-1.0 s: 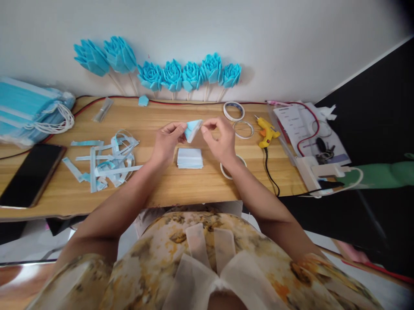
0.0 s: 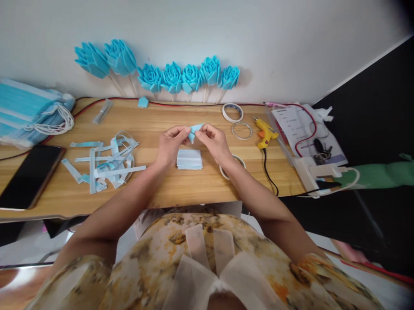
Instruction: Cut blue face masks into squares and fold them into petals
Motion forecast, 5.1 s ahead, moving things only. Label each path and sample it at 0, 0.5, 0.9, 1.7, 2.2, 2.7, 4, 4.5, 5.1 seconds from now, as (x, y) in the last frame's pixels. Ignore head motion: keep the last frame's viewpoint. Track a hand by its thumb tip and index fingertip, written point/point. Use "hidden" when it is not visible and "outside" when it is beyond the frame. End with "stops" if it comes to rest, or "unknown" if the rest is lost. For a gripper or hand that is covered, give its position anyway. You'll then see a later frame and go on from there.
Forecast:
blue mask piece folded into a petal: (194, 132) (192, 132) (195, 130) (195, 131) (198, 130) (196, 132) (190, 125) (191, 125) (193, 126)
right hand: (195, 131)/(201, 137) (199, 126)/(200, 122) (189, 138)/(190, 134) (196, 130)/(197, 139) (197, 132)/(199, 135) (196, 134)/(198, 137) (193, 134)/(189, 135) (194, 132)/(196, 133) (195, 132)/(197, 129)

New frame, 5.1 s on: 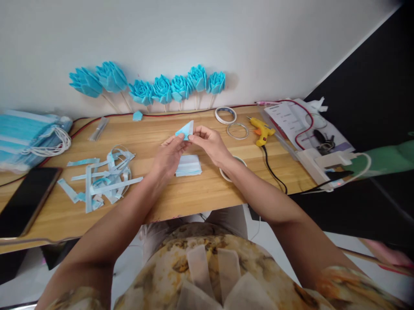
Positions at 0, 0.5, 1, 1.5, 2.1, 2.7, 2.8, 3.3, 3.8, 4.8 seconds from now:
left hand: (186, 133)/(185, 137) (189, 137)/(187, 138) (191, 140)/(189, 140) (190, 138)/(188, 138) (192, 141)/(190, 144) (191, 139)/(188, 143) (191, 139)/(188, 143) (191, 139)/(189, 142) (189, 138)/(188, 141) (188, 135)/(186, 138)
right hand: (188, 137)/(190, 134) (187, 137)/(190, 137) (191, 135)/(187, 137) (193, 135)/(184, 135) (189, 133)/(190, 134) (193, 136)/(181, 134) (193, 136)/(182, 133) (189, 133)/(190, 133) (193, 134)/(184, 135) (195, 130)/(185, 125)

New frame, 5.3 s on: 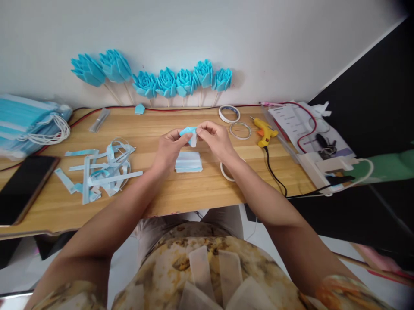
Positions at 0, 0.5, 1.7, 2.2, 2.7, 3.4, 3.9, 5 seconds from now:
left hand: (193, 133)/(191, 137) (192, 129)/(191, 137) (190, 126)/(188, 134) (191, 127)/(190, 133) (190, 131)/(189, 136) (189, 132)/(187, 135) (186, 131)/(186, 134) (186, 144)/(181, 147)
right hand: (195, 129)/(196, 134) (192, 131)/(198, 139) (190, 133)/(193, 134) (191, 133)/(196, 134) (193, 130)/(195, 136) (200, 122)/(202, 129) (218, 144)/(215, 144) (207, 138)/(201, 138)

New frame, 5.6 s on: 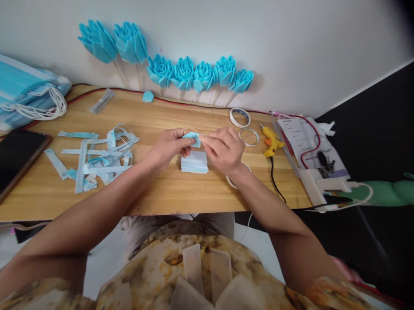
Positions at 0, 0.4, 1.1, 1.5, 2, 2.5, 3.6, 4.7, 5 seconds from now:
blue mask piece folded into a petal: (193, 139) (193, 139) (195, 140) (198, 138) (199, 136) (203, 140) (202, 135) (206, 139) (207, 140)
right hand: (204, 139)/(196, 139) (202, 139)/(195, 141) (204, 139)/(196, 125) (200, 139)/(196, 121) (202, 136)/(197, 119) (202, 138)/(197, 121) (208, 135)/(202, 119) (210, 132)/(206, 116) (207, 140)/(203, 132)

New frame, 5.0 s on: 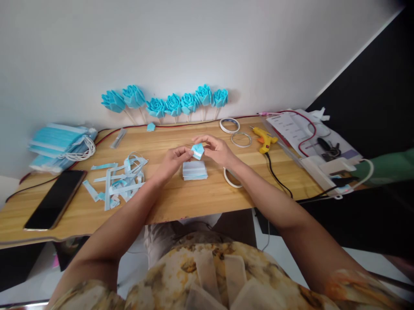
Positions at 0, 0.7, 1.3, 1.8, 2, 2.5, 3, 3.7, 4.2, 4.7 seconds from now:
blue mask piece folded into a petal: (198, 151) (164, 132) (162, 131) (161, 127) stops
blue and white mask square: (195, 170) (195, 170) (195, 170) (195, 170) (195, 170) (195, 170) (195, 171) (195, 171) (195, 172) (202, 153)
left hand: (196, 153)/(193, 160) (190, 148)/(184, 161) (194, 153)/(190, 164) (191, 151)/(185, 163) (186, 147)/(185, 158) (196, 158)/(195, 167) (196, 159)/(195, 168) (194, 152)/(195, 161) (195, 152)/(195, 162) (181, 140)/(189, 157)
right hand: (200, 152)/(195, 146) (168, 133)/(165, 129) (163, 133)/(163, 129) (173, 132)/(167, 128) (190, 135)/(185, 133) (202, 173)/(201, 177) (198, 178)/(201, 178) (203, 173)/(202, 178) (201, 178)/(208, 179) (206, 151)/(208, 152)

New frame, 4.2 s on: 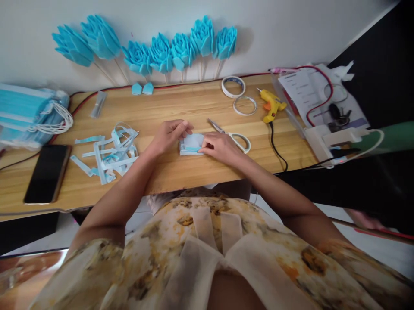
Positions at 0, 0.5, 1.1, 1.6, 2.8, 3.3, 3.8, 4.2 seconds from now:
blue and white mask square: (192, 144) (199, 121) (176, 112) (177, 112) (184, 119) (188, 107) (185, 110) (186, 113)
left hand: (191, 121)/(192, 133) (173, 105)/(185, 127) (180, 114)/(181, 110) (182, 114)/(184, 111) (189, 123)/(186, 107) (186, 115)/(180, 102) (185, 117)/(183, 129) (185, 116)/(181, 128)
right hand: (198, 149)/(205, 151) (204, 119)/(207, 121) (203, 111)/(192, 107) (191, 117)/(192, 119) (193, 123)/(188, 106) (194, 120)/(189, 110) (194, 119)/(189, 106) (200, 122)/(185, 114)

